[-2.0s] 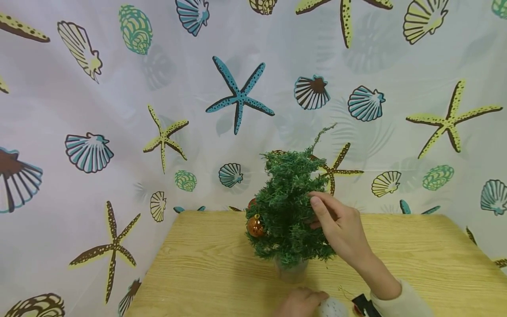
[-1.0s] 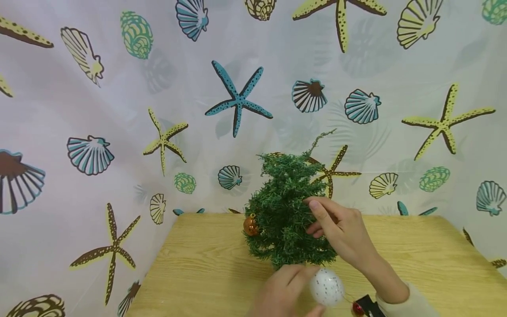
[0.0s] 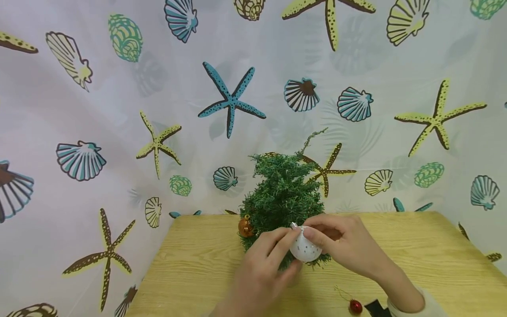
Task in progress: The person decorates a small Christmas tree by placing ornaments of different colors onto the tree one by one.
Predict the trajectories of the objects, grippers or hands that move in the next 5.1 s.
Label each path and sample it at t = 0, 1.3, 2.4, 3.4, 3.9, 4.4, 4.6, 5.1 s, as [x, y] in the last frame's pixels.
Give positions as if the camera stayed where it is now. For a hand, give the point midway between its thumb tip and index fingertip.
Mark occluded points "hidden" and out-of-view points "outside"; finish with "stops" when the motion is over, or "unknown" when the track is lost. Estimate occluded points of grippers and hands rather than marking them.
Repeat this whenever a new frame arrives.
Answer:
white speckled ball ornament: [306, 244] [311, 254] [305, 247] [302, 233] [303, 239] stops
left hand: [301, 243] [303, 249] [299, 225] [285, 202] [286, 206] [273, 191] stops
right hand: [304, 226] [298, 226] [298, 213] [296, 202] [295, 207] [298, 209] [306, 209] [332, 224]

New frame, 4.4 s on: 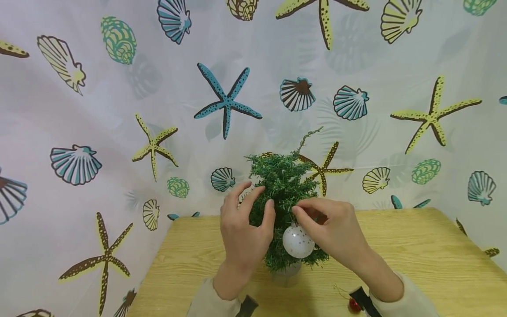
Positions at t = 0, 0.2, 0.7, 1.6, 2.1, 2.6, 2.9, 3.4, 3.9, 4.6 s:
right hand: [294, 209] [302, 209] [328, 223] [340, 258] [342, 272] [343, 280] [344, 286] [350, 294] stops

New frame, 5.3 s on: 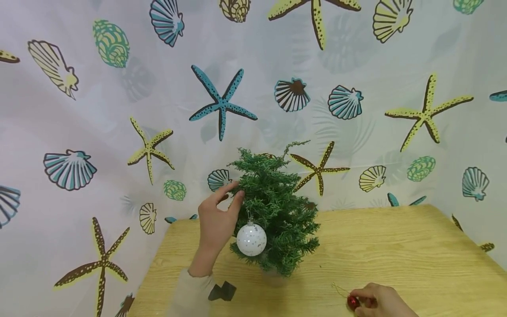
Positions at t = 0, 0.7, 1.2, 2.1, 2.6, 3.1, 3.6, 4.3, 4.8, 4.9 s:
small red ball ornament: [353, 301] [353, 300] [349, 293] [338, 256] [326, 243] [309, 236] [300, 235] [298, 242] [288, 248] [285, 249]
left hand: [244, 188] [238, 189] [235, 189] [240, 198] [249, 204] [282, 221] [292, 228] [284, 215] [289, 217] [289, 217]
right hand: [349, 294] [348, 293] [344, 287] [336, 254] [325, 241] [310, 235] [302, 235] [298, 240] [293, 242] [292, 239]

